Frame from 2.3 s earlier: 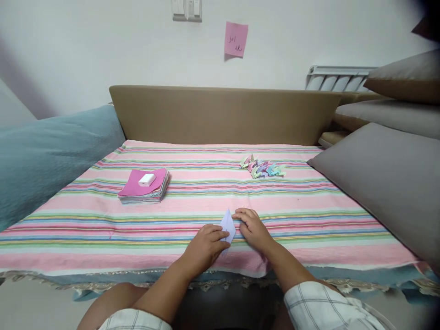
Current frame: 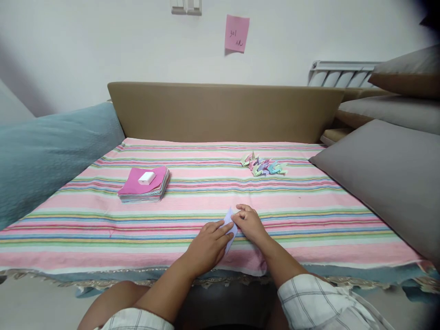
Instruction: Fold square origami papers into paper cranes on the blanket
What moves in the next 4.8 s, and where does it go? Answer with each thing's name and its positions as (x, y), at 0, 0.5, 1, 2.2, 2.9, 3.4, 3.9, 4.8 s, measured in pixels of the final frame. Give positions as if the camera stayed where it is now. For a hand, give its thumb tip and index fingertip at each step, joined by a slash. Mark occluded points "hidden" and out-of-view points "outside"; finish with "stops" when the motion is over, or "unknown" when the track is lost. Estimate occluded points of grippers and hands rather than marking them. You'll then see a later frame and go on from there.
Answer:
left hand: (225, 245)/(236, 236) (226, 245)/(236, 237) (226, 245)/(235, 237) (226, 244)/(236, 237) (234, 235)/(238, 234) (232, 236)/(235, 235) (233, 237)/(235, 235) (231, 253)/(231, 247)
right hand: (233, 215)/(232, 221) (233, 216)/(232, 222) (234, 212)/(231, 219) (232, 212)/(230, 215) (232, 212)/(234, 211) (234, 211)/(234, 211) (233, 216)/(234, 208) (240, 221)/(227, 217)

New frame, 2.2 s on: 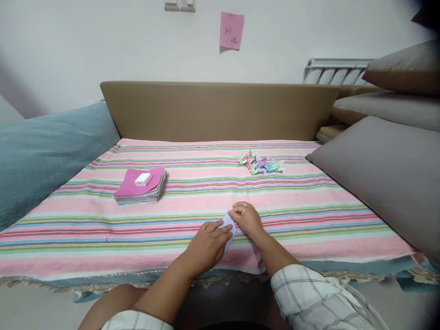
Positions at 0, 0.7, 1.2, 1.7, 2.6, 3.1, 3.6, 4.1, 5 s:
left hand: (225, 244)/(235, 236) (233, 235)/(236, 233) (231, 236)/(234, 234) (231, 236)/(234, 234) (230, 252)/(230, 247) (208, 221)/(208, 220) (235, 254)/(233, 227) stops
right hand: (230, 211)/(228, 215) (231, 211)/(232, 210) (232, 210)/(232, 210) (232, 216)/(232, 207) (238, 220)/(225, 216) (235, 217)/(229, 213) (237, 216)/(236, 217) (222, 242)/(219, 218) (225, 240)/(227, 213)

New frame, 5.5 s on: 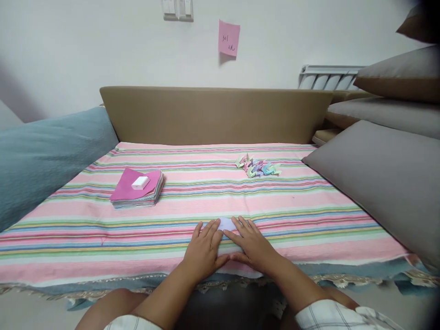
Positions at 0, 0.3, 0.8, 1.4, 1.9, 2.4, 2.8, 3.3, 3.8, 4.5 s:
lavender folded origami paper: (225, 225) (226, 226) (226, 225) (216, 228) (219, 227) (221, 225) (221, 224) stops
left hand: (230, 256)/(225, 233) (229, 257)/(224, 236) (228, 257)/(224, 235) (209, 258)/(207, 233) (217, 236)/(218, 231) (222, 235)/(220, 228) (221, 231)/(218, 232) (220, 229)/(216, 231) stops
right hand: (230, 258)/(224, 232) (235, 249)/(231, 228) (235, 236)/(233, 221) (225, 246)/(222, 225) (228, 236)/(221, 226) (227, 232)/(227, 232) (228, 230)/(228, 232) (228, 226)/(230, 230) (229, 227)/(230, 228) (238, 229)/(227, 228)

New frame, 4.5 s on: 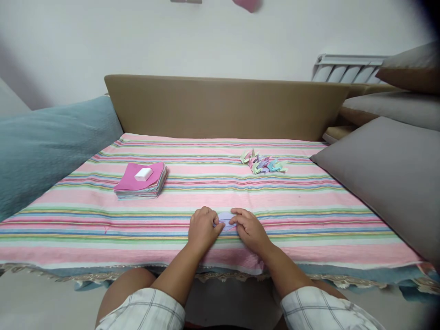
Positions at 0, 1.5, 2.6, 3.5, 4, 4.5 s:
lavender folded origami paper: (224, 217) (225, 220) (224, 220) (222, 226) stops
left hand: (221, 224)/(217, 225) (212, 222)/(216, 221) (229, 240)/(228, 227) (218, 237)/(222, 229) (220, 233)/(219, 233) (220, 231)/(217, 232)
right hand: (240, 225)/(229, 223) (244, 227)/(231, 227) (237, 230)/(227, 229) (227, 233)/(227, 230) stops

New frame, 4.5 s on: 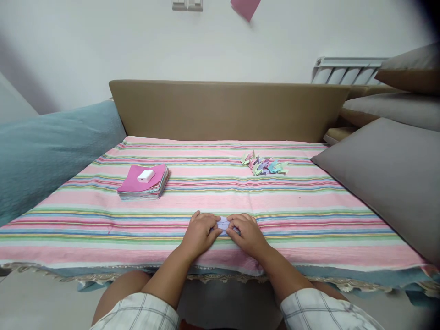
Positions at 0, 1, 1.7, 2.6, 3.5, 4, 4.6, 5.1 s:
left hand: (220, 231)/(217, 233) (220, 228)/(217, 232) (215, 227)/(224, 230) (215, 228)/(225, 230) (204, 234)/(213, 232) (217, 237)/(220, 232) (218, 228)/(219, 228) (221, 235)/(221, 228)
right hand: (228, 230)/(229, 232) (226, 227)/(230, 230) (231, 225)/(227, 226) (240, 234)/(226, 231) (237, 235)/(222, 232) (237, 235)/(221, 231) (228, 236)/(223, 227) (228, 230)/(224, 229)

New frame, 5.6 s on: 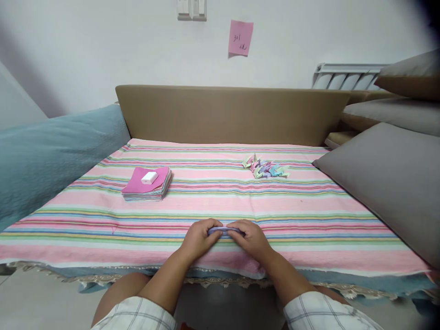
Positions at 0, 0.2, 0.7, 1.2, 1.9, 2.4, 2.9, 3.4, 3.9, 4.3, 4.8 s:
lavender folded origami paper: (224, 230) (225, 233) (229, 224) (230, 224) (228, 224) (228, 226) (228, 224) (228, 222) stops
left hand: (220, 232)/(223, 228) (220, 232)/(223, 225) (223, 240)/(230, 229) (224, 242)/(231, 230) (225, 242)/(232, 229) (226, 238)/(229, 231) (226, 232)/(226, 232) (226, 227)/(223, 230) stops
right hand: (230, 231)/(225, 228) (229, 229)/(226, 231) (230, 221)/(232, 226) (235, 217)/(240, 223) (235, 228)/(227, 223) (236, 232)/(232, 230) (234, 231)/(234, 231) (234, 228)/(236, 231) (233, 225)/(236, 230) (233, 225)/(236, 229) (241, 230)/(227, 227)

